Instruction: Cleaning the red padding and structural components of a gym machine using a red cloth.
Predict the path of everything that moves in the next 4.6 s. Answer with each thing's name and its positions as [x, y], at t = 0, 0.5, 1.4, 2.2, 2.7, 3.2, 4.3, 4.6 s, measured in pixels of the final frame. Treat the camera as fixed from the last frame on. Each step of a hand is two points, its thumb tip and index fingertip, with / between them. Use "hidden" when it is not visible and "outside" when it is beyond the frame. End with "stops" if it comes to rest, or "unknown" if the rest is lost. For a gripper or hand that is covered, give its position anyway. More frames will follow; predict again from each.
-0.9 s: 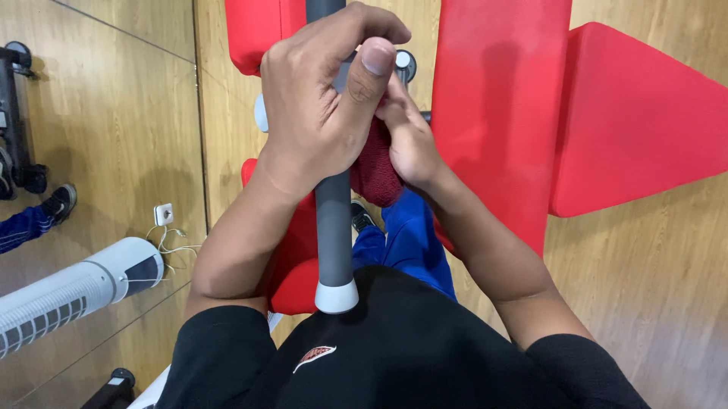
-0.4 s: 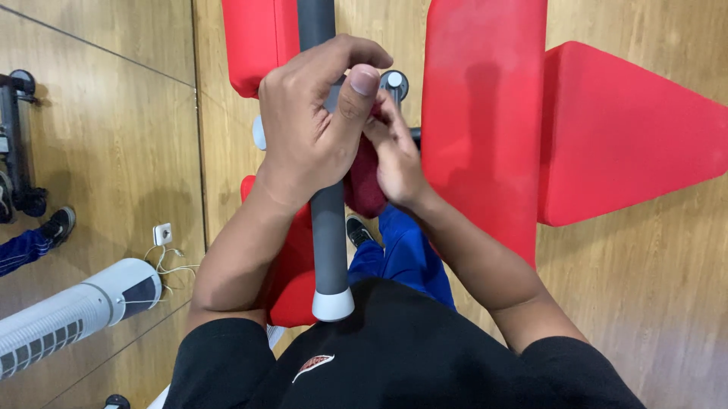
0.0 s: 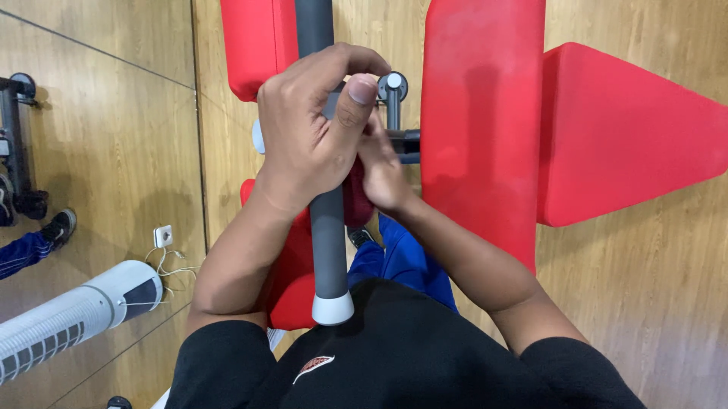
dark red cloth: [357, 195] [360, 187] [355, 203] [351, 196] [380, 127] [375, 129] [365, 132] [367, 146]
left hand: [363, 75]/[384, 77] [362, 74]/[385, 76] [343, 83]/[386, 78] [354, 79]/[384, 78] [356, 78]/[380, 78] [355, 79]/[378, 80] [362, 73]/[381, 80] [363, 74]/[380, 81]
right hand: [356, 127]/[345, 104] [361, 122]/[352, 101] [331, 132]/[326, 110] [329, 157]/[332, 145] [378, 148]/[371, 129] [370, 141]/[369, 133] [359, 148]/[359, 132] [350, 158]/[372, 130]

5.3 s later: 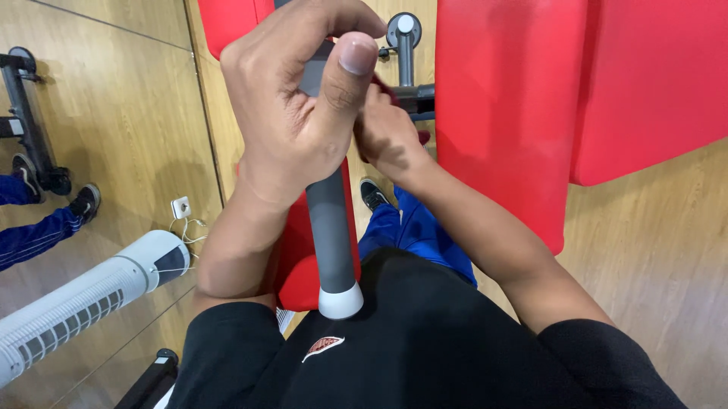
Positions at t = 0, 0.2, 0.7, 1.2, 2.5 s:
dark red cloth: [381, 95] [403, 128] [388, 86] [386, 99] [383, 94]
right hand: [363, 126]/[359, 101] [347, 138]/[340, 111] [376, 103]/[373, 93] [351, 137]/[349, 88] [380, 106]/[375, 77]

